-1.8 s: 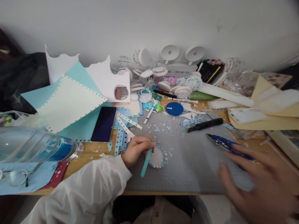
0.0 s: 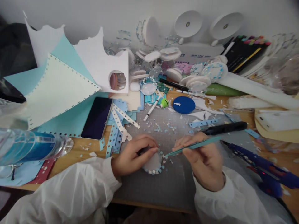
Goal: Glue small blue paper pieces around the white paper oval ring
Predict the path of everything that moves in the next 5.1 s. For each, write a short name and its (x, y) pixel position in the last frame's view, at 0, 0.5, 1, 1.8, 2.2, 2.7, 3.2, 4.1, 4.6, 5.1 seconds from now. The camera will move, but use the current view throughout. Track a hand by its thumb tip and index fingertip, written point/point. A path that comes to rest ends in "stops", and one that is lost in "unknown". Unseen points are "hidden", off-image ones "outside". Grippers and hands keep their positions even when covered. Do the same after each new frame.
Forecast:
teal tweezers: (193, 147) (189, 150) (186, 151) (187, 154) (187, 152) (184, 149) (183, 148) (178, 145) (180, 146) (181, 146)
right hand: (184, 147)/(186, 148) (179, 152)/(179, 152) (177, 153)/(177, 153) (176, 157)/(175, 156) (178, 155)/(178, 153) (177, 151)/(176, 152) (176, 150)/(176, 151) (175, 145)/(174, 147) (174, 147)/(174, 148) (172, 149)/(173, 149)

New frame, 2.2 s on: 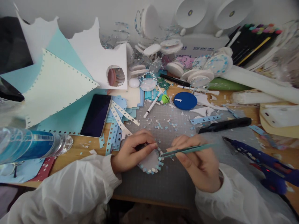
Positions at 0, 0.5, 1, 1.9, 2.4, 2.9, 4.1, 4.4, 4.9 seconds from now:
teal tweezers: (188, 150) (185, 147) (184, 146) (179, 143) (181, 143) (181, 144) (198, 128) (193, 132) (185, 134)
white paper oval ring with blue pieces: (151, 160) (151, 160) (151, 160) (152, 161) (151, 161) (151, 161) (152, 164) (160, 168) (160, 168)
left hand: (156, 146)/(157, 150) (157, 146)/(158, 149) (156, 146)/(157, 150) (157, 146)/(158, 151) (156, 147)/(158, 151) (156, 148)/(159, 151) (157, 151)/(162, 153) (138, 143)/(148, 131) (109, 126)/(108, 130)
right hand: (179, 152)/(179, 151) (177, 148)/(176, 150) (176, 147)/(176, 148) (175, 142)/(174, 144) (174, 145)/(175, 146) (172, 146)/(173, 146) (197, 126)/(195, 127) (196, 127)/(193, 126) (187, 131)/(187, 133)

